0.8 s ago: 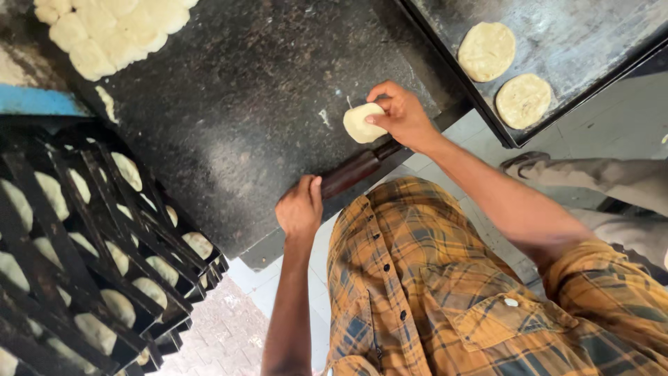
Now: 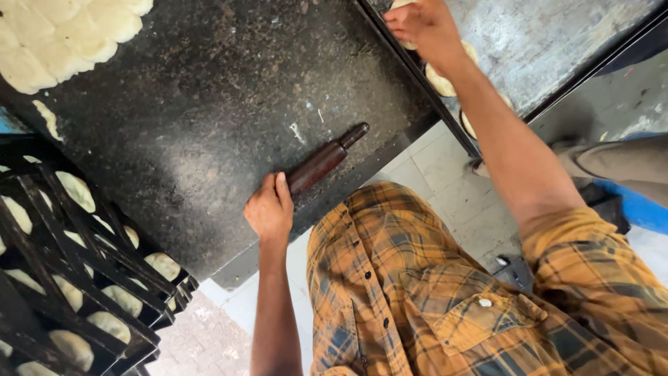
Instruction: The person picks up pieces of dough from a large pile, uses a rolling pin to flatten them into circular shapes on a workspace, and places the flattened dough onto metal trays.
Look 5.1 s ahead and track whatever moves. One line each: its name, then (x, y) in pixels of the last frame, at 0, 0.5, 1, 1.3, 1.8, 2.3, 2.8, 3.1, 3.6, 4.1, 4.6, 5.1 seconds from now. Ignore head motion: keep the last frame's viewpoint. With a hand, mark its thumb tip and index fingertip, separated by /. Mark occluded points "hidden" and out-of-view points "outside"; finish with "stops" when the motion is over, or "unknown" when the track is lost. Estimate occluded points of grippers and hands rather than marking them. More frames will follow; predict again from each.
dark wooden rolling pin: (316, 168) (253, 189) (259, 181) (252, 171) (247, 180) (251, 173) (288, 113) (314, 154) (305, 182) (288, 178) (280, 180) (256, 182)
round piece of pale dough: (405, 23) (387, 31) stops
round piece of pale dough: hidden hidden (232, 30) (342, 113) (343, 123) (326, 126) (307, 127) (307, 127) (315, 124) outside outside outside
left hand: (280, 175)/(277, 182) (219, 209)/(225, 216) (226, 200)/(232, 208) (221, 194)/(225, 200) (216, 199)/(223, 202) (216, 187)/(221, 192) (248, 100)/(247, 117) (283, 158)/(276, 163) (274, 190)/(268, 192) (254, 185)/(252, 186) (246, 193)/(246, 199) (225, 207)/(230, 212)

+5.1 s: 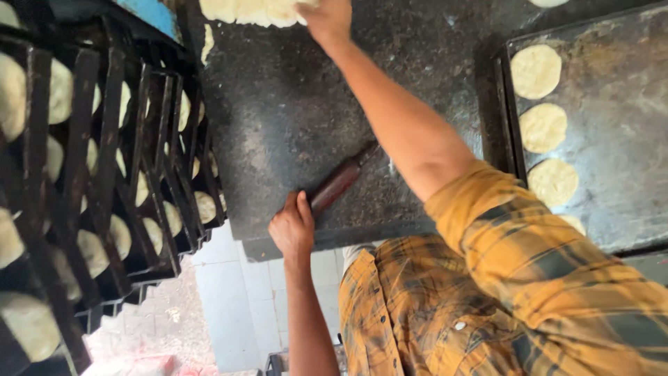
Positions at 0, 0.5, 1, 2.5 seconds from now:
dark wooden rolling pin: (335, 185) (335, 174) (327, 180) (385, 196)
round piece of pale dough: (305, 10) (454, 158) (439, 169) (406, 155)
left hand: (301, 194)/(299, 200) (307, 179)/(304, 186) (301, 183)/(300, 188) (361, 193)/(350, 187)
right hand: (297, 3)/outside (451, 141)/(448, 124) (442, 176)/(438, 154) (412, 157)/(423, 151)

